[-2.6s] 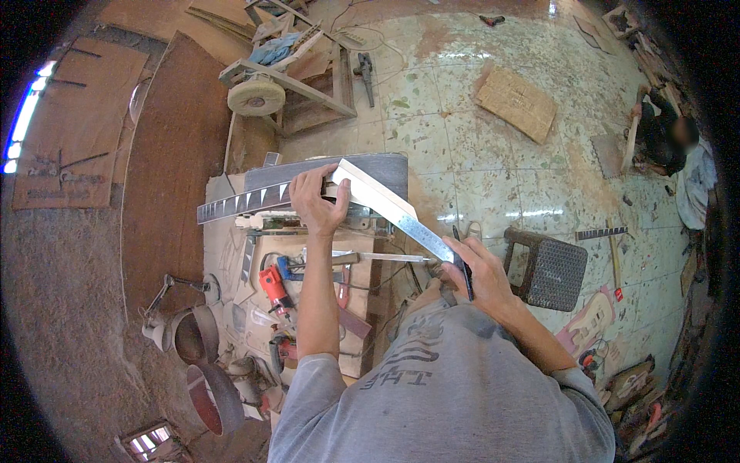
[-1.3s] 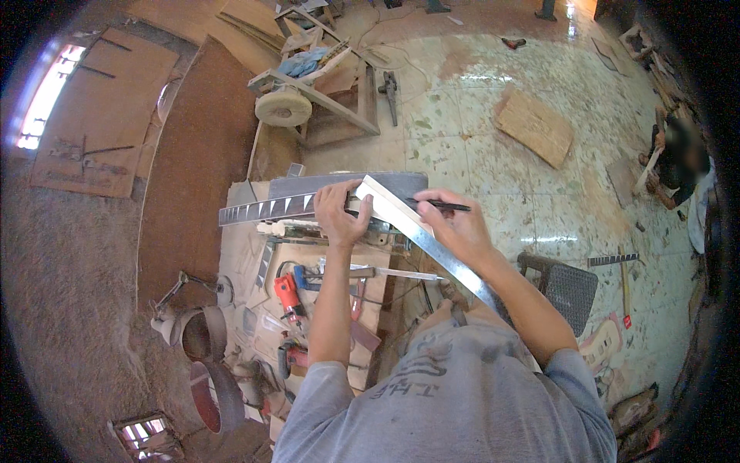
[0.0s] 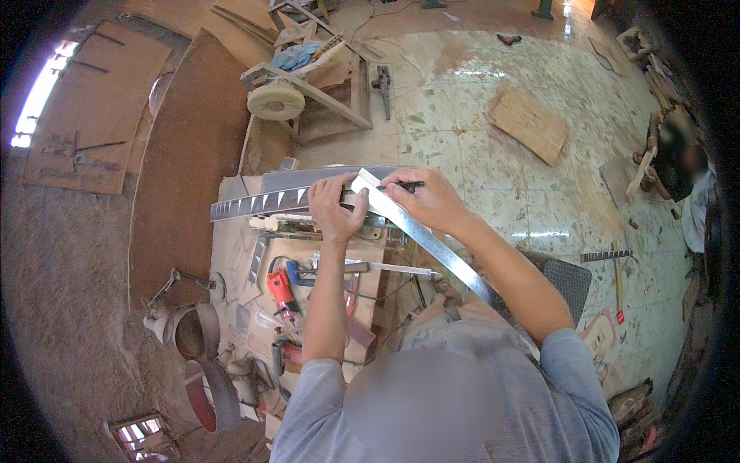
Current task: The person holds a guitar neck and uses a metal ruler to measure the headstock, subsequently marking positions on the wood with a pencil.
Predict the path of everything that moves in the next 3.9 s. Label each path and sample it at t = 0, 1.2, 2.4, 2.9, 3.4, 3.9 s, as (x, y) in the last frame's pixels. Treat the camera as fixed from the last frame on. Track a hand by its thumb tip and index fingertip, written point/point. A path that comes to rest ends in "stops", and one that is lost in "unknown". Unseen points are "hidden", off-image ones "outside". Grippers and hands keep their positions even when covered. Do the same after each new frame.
black pencil: (405, 185) (477, 244) (464, 264) stops
left hand: (364, 191)/(354, 176) (362, 189)/(352, 173) (365, 196)/(345, 173) (384, 207)/(358, 182) stops
right hand: (389, 189)/(385, 184) (460, 264)/(459, 242) (449, 277)/(457, 254) stops

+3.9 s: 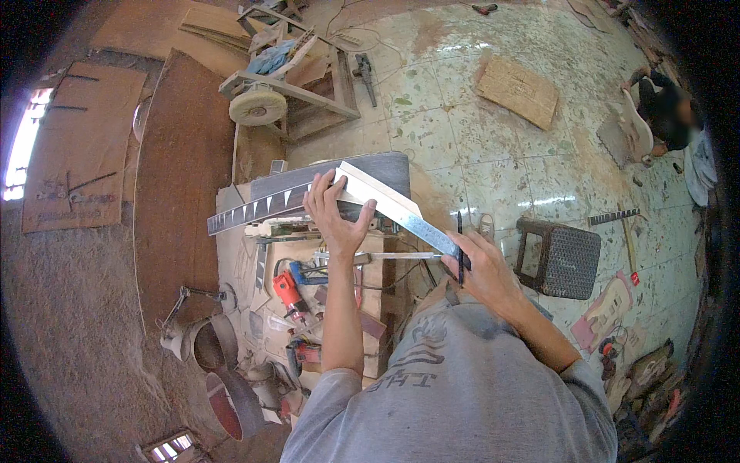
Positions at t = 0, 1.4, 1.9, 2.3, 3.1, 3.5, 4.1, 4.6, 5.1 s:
black pencil: (460, 247) (462, 245) (463, 246) (463, 246) (465, 248) (465, 249) (426, 194) (377, 169) (373, 168)
right hand: (445, 260)/(450, 233) (447, 259)/(451, 234) (448, 259)/(453, 235) (449, 260)/(453, 235) (451, 262)/(456, 235) (450, 261)/(454, 236) (413, 193)/(411, 182) (364, 174)/(363, 166) (361, 174)/(360, 166)

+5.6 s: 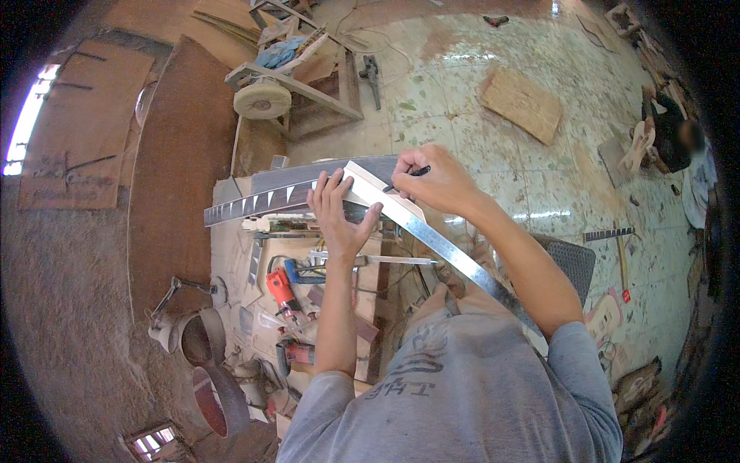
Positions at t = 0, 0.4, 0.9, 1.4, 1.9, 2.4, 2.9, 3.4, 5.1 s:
long steel ruler: (437, 242) (436, 242) (440, 244) (471, 233) (556, 217) (540, 199) (523, 195) (459, 234) (428, 239)
black pencil: (412, 177) (427, 187) (457, 205) (506, 267) (576, 269) (575, 237) (566, 227) (501, 253) (475, 274)
guitar neck with pale pointed headstock: (303, 193) (305, 192) (308, 193) (300, 200) (302, 207) (320, 197) (320, 197) (275, 198) (282, 183)
left hand: (379, 204)/(349, 179) (377, 204)/(348, 179) (376, 203)/(348, 180) (361, 200)/(336, 176) (342, 208)/(327, 190) (344, 240)/(333, 227) (330, 240)/(325, 233) (333, 173)/(333, 167) (360, 190)/(351, 176)
right hand: (398, 180)/(403, 184) (413, 194)/(416, 194) (438, 210)/(441, 207) (494, 267)/(496, 247) (565, 257)/(564, 256) (560, 229)/(558, 232) (552, 233)/(553, 218) (488, 266)/(492, 244) (457, 277)/(464, 253)

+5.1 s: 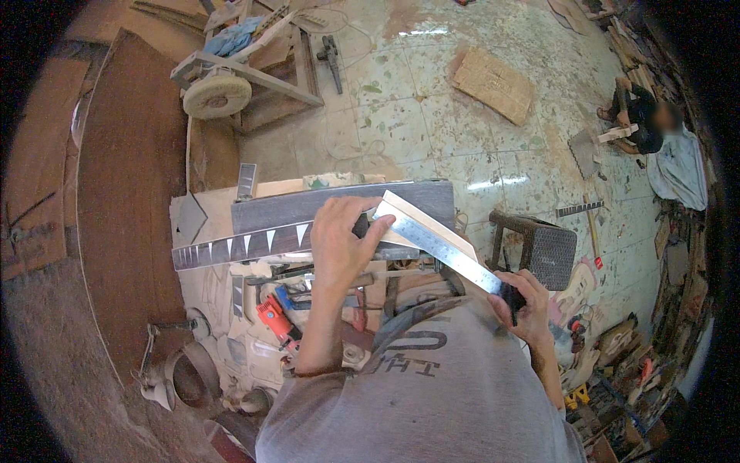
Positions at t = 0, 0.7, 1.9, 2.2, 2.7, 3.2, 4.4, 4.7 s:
long steel ruler: (472, 271) (469, 271) (423, 240) (416, 237) stops
black pencil: (512, 296) (509, 299) (454, 220) (454, 222) (453, 222) stops
right hand: (493, 300)/(500, 276) (491, 299)/(498, 277) (416, 212)/(418, 211) (415, 213)/(418, 217) stops

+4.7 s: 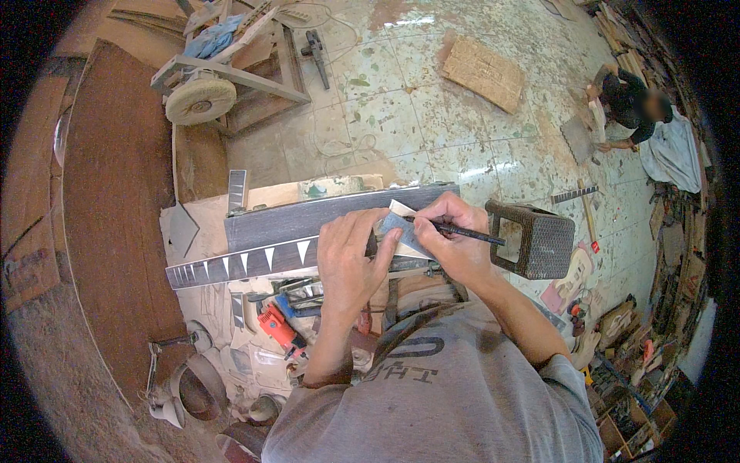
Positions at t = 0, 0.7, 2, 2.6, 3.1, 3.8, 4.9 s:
long steel ruler: (421, 244) (477, 272) stops
black pencil: (457, 229) (527, 300) (527, 304) (528, 307) (526, 307) stops
right hand: (417, 221)/(421, 221) (492, 280)/(500, 284) (495, 284)/(503, 287) (499, 286)/(507, 286) (497, 286)/(506, 284) stops

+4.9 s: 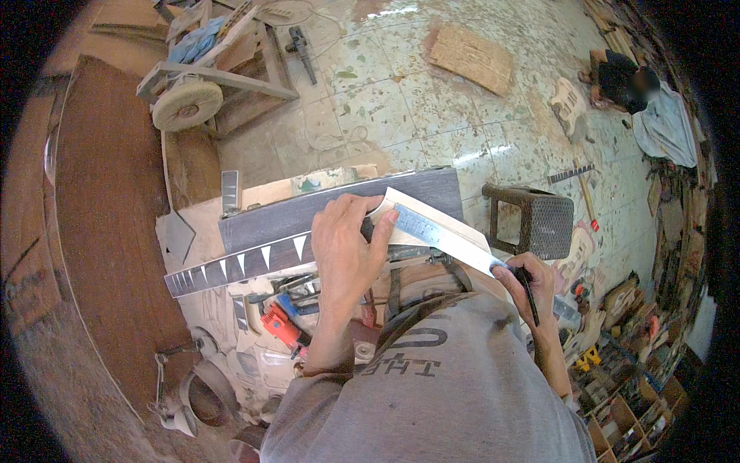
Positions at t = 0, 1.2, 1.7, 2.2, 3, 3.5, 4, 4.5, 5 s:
long steel ruler: (480, 259) (481, 259) (441, 241) (433, 240) (431, 240) (475, 255) stops
black pencil: (528, 292) (536, 284) (461, 193) (455, 199) (452, 199) (510, 237) (521, 284) stops
right hand: (496, 270)/(507, 270) (511, 249)/(514, 243) (410, 198)/(406, 196) (405, 203)/(405, 200) (406, 203)/(404, 201) (478, 212)/(478, 209) (485, 263)/(497, 263) (483, 267)/(495, 267) (486, 258)/(493, 254)

